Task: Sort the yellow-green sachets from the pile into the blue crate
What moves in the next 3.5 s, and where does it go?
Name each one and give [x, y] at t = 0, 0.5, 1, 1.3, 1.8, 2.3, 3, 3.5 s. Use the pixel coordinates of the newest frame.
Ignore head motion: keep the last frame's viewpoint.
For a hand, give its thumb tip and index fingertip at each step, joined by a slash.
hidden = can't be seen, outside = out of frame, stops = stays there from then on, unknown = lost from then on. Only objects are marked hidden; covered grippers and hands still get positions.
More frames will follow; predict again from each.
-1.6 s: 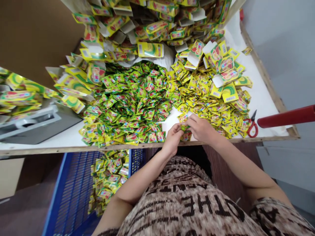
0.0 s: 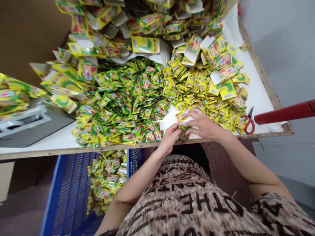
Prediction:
small yellow-green carton: [146, 45] [146, 45] [146, 45] [146, 45] [146, 45] [146, 45] [146, 45] [169, 96]
green sachet: [183, 136] [183, 136] [183, 136] [183, 136] [183, 136] [174, 122] [179, 119] [193, 105]
yellow sachet: [181, 117] [181, 117] [181, 117] [181, 117] [181, 117] [179, 117] [181, 117] [195, 105]
left hand: [183, 131]/[186, 125] [185, 133]/[186, 127] [183, 126]/[184, 122] [185, 131]/[185, 128] [181, 133]/[184, 128] [103, 176]/[100, 173] [143, 55]/[146, 46] [169, 97]/[166, 96]
right hand: [185, 132]/[181, 128] [186, 130]/[185, 129] [186, 126]/[186, 124] [188, 127]/[187, 127] [188, 125]/[185, 125] [170, 122]/[176, 118] [178, 120]/[178, 116] [188, 108]/[191, 104]

